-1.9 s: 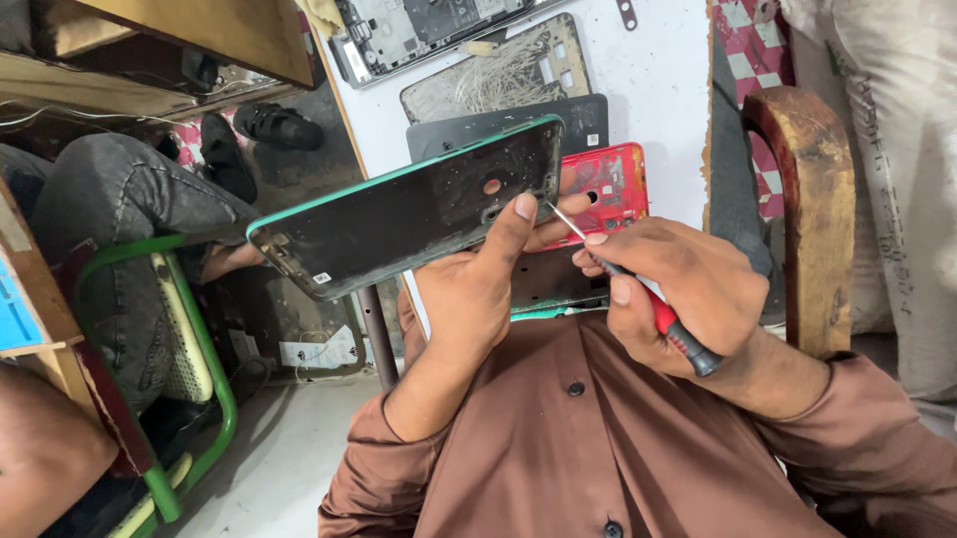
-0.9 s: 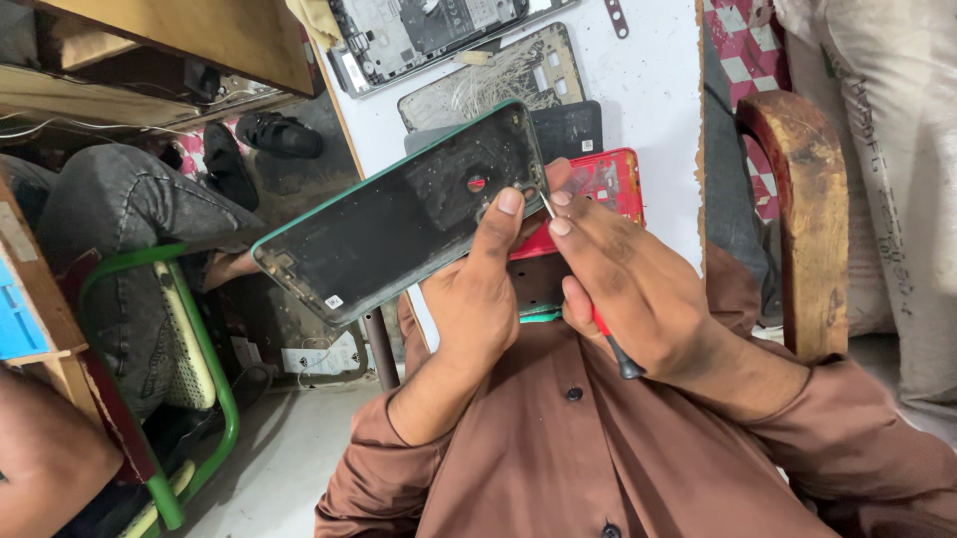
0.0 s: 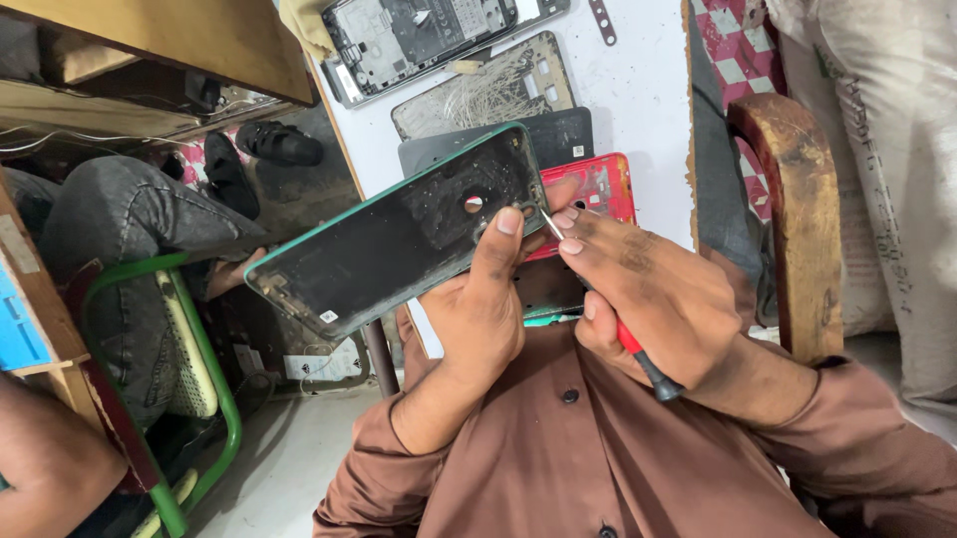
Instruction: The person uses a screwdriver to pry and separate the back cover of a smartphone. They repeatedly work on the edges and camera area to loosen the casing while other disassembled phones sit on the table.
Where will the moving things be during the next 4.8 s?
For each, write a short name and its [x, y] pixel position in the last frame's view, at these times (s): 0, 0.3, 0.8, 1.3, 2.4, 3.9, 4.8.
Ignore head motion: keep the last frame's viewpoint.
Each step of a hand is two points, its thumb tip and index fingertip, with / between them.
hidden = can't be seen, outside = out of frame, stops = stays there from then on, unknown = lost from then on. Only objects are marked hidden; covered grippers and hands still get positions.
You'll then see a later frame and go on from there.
green phone back cover with black interior: [396, 230] [403, 232] [409, 240] [424, 245] [425, 257] [463, 259] [428, 232]
red and black screwdriver: [615, 320] [594, 316] [604, 315] [613, 315] stops
left hand: [506, 218]/[528, 186] [508, 210]/[534, 183] [512, 214]/[513, 196] [522, 228]/[527, 207] [527, 226]/[536, 213] [542, 230]/[543, 214] [524, 219]/[531, 201]
right hand: [599, 273]/[577, 230] [581, 273]/[568, 228] [586, 267]/[570, 231] [586, 279]/[571, 244] [586, 280]/[581, 252] [607, 259]/[591, 237] [585, 272]/[580, 242]

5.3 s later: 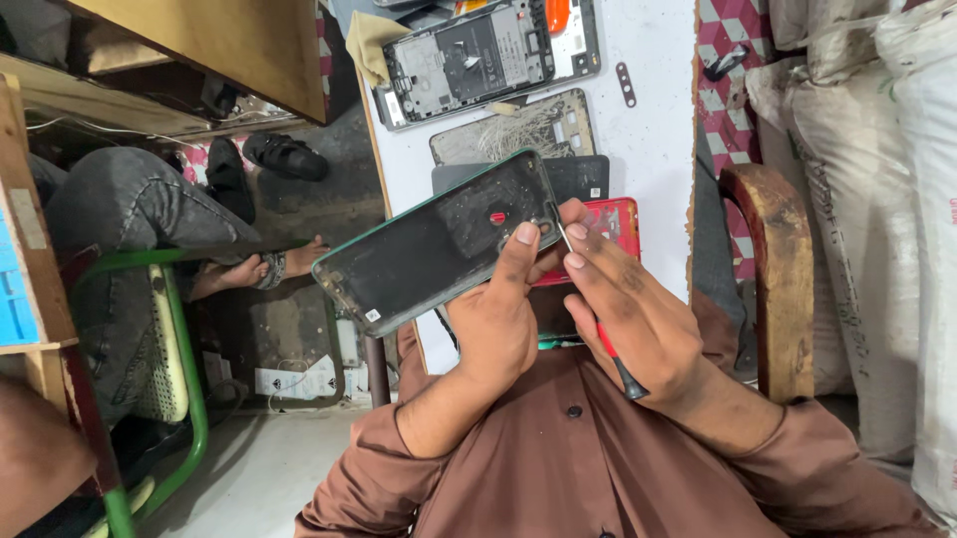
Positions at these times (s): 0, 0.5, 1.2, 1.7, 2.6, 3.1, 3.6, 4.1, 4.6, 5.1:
green phone back cover with black interior: [437, 242] [435, 246] [455, 258] [456, 257] [459, 262] [462, 255] [436, 265] [492, 245] [523, 226] [551, 241]
red and black screwdriver: [600, 326] [619, 331] [616, 326] [605, 332] [600, 340] [599, 337] [665, 314] [616, 255] [635, 255] [663, 211]
left hand: [526, 234]/[524, 207] [529, 237]/[536, 210] [543, 244]/[555, 232] [539, 246]/[555, 238] [539, 250]/[558, 249] [538, 248]/[555, 254] [526, 245]/[551, 228] [555, 250]/[546, 230] [571, 263]/[566, 238] [585, 265]/[587, 235]
right hand: [570, 287]/[574, 249] [592, 291]/[589, 253] [594, 285]/[591, 252] [589, 285]/[587, 255] [580, 294]/[578, 265] [576, 288]/[571, 263] [619, 272]/[614, 250] [595, 267]/[572, 241] [599, 258]/[595, 256] [617, 231]/[612, 215]

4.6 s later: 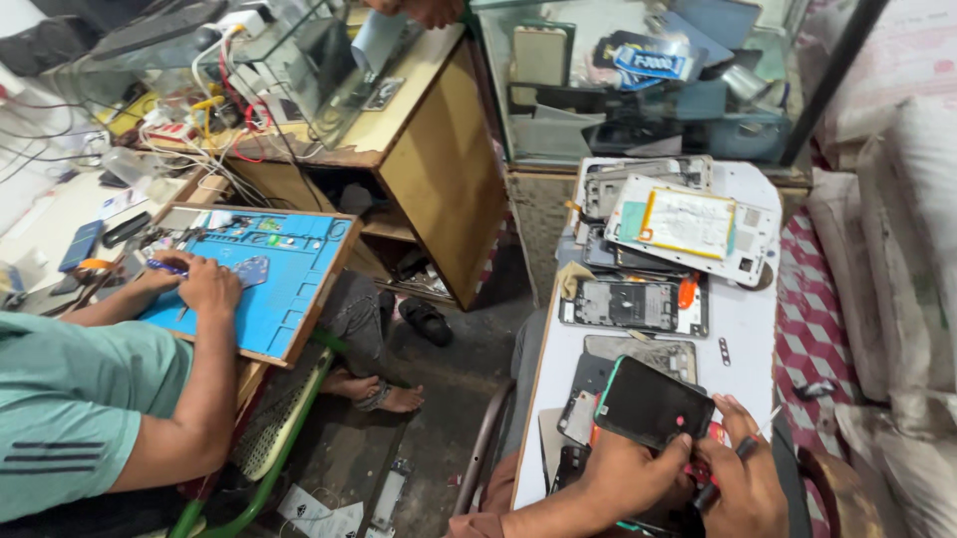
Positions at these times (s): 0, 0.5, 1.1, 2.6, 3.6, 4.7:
green phone back cover with black interior: [656, 405] [671, 424] [657, 420] [608, 405] [618, 430] [617, 429]
red and black screwdriver: [733, 457] [757, 445] [779, 443] [763, 465] [805, 503] [730, 499]
left hand: [685, 441]/[684, 424] [694, 449]/[698, 431] [674, 442]/[673, 456] [664, 429]/[674, 445] [679, 446]/[674, 435] [678, 435]/[679, 422]
right hand: [704, 452]/[703, 446] [716, 449]/[715, 433] [754, 419]/[764, 417] [760, 471]/[748, 455] [787, 501]/[771, 448] [715, 472]/[718, 438]

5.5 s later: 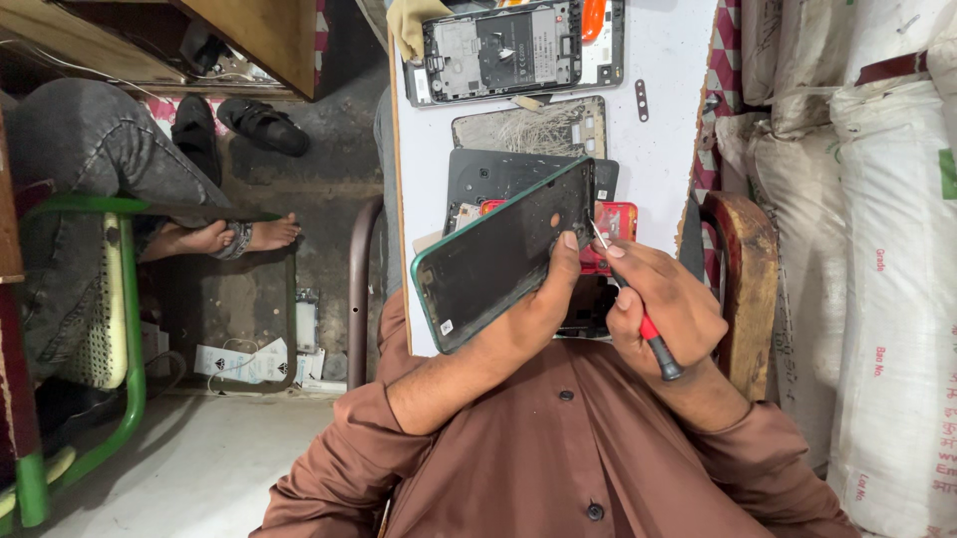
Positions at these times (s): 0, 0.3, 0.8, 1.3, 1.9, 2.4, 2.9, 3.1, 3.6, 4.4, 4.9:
green phone back cover with black interior: [504, 254] [505, 255] [499, 257] [502, 261] [481, 254] [496, 258] [498, 256] [498, 257] [487, 241] [497, 260] [520, 267]
red and black screwdriver: [640, 314] [629, 312] [635, 312] [633, 308] [643, 317] [634, 313] [622, 313] [618, 317] [616, 321] [625, 325] [643, 311]
left hand: [574, 243]/[568, 233] [572, 240]/[562, 222] [550, 269]/[555, 233] [576, 261]/[561, 242] [566, 240]/[566, 225] [575, 240]/[577, 219] [573, 242]/[578, 230] [573, 246]/[574, 230] [560, 245]/[564, 245] [574, 248]/[574, 230] [587, 257]/[586, 241]
right hand: [624, 274]/[620, 243] [617, 272]/[613, 236] [619, 275]/[615, 239] [618, 270]/[622, 230] [616, 284]/[620, 252] [613, 273]/[618, 243] [603, 270]/[614, 241] [600, 274]/[612, 243] [605, 272]/[610, 248] [606, 284]/[610, 259] [621, 272]/[632, 241]

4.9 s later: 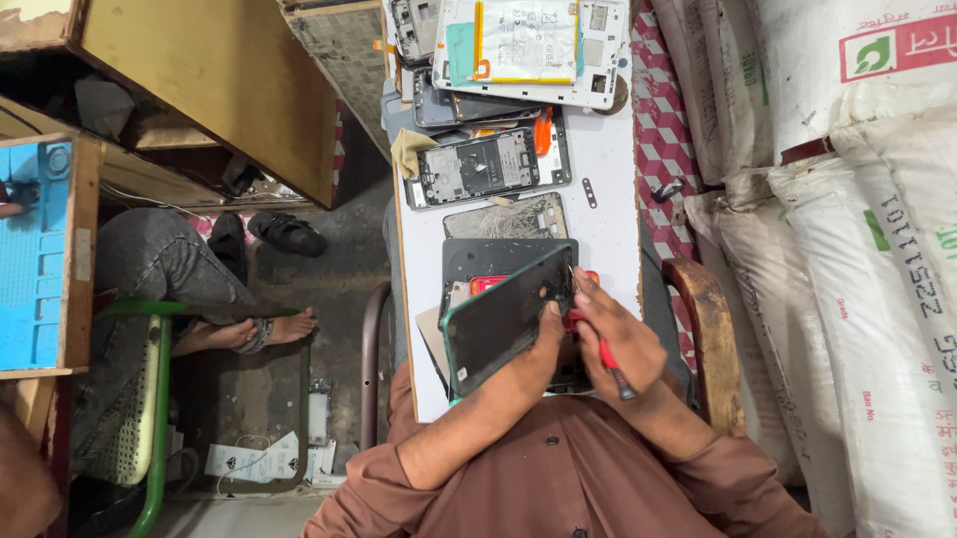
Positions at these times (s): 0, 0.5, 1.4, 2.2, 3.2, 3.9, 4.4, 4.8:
green phone back cover with black interior: [505, 320] [491, 317] [556, 324] [591, 281] [547, 327] [493, 315] [555, 307] [552, 284]
red and black screwdriver: [603, 347] [631, 326] [601, 322] hidden [630, 326] [732, 255] [722, 247] [689, 248]
left hand: [557, 308]/[556, 296] [541, 302]/[550, 278] [566, 330]/[560, 283] [593, 305]/[595, 265] [571, 329]/[577, 327] [550, 315]/[556, 303] [575, 327]/[571, 326] [567, 316]/[575, 320]
right hand: [583, 318]/[586, 292] [612, 330]/[596, 270] [591, 309]/[576, 289] [551, 297]/[547, 276] [618, 301]/[624, 289] [720, 227]/[723, 224] [706, 215]/[693, 225] [669, 240]/[670, 239]

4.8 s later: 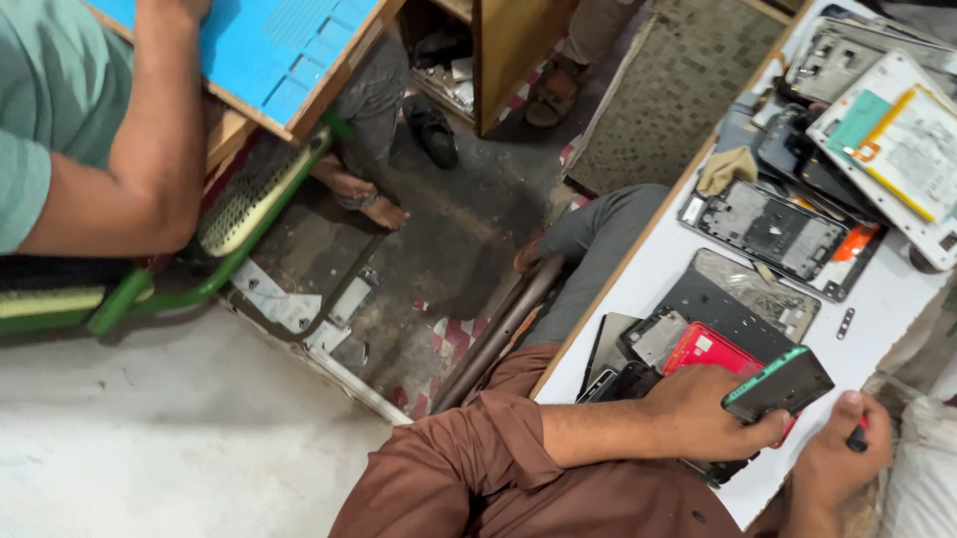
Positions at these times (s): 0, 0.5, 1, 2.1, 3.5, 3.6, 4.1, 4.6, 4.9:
green phone back cover with black interior: [779, 386] [792, 379] [805, 402] [778, 380] [730, 325] [719, 327] [727, 360] [729, 368] [733, 371]
red and black screwdriver: [858, 432] [870, 430] [866, 426] [862, 429] [836, 478] [813, 474] [818, 472] [804, 455] [800, 452]
left hand: [782, 426]/[767, 428] [789, 417]/[758, 422] [794, 433]/[801, 413] [786, 414]/[772, 416] [795, 371]/[805, 359] [784, 373]/[789, 360] [787, 384]/[814, 380] [786, 385]/[797, 374] [789, 393]/[774, 403]
right hand: [848, 412]/[839, 408] [863, 397]/[843, 405] [863, 395]/[839, 401] [855, 403]/[842, 412] [825, 459]/[853, 436] [798, 451]/[833, 437] [807, 441]/[849, 432] [796, 432]/[850, 408] [790, 427]/[848, 408]

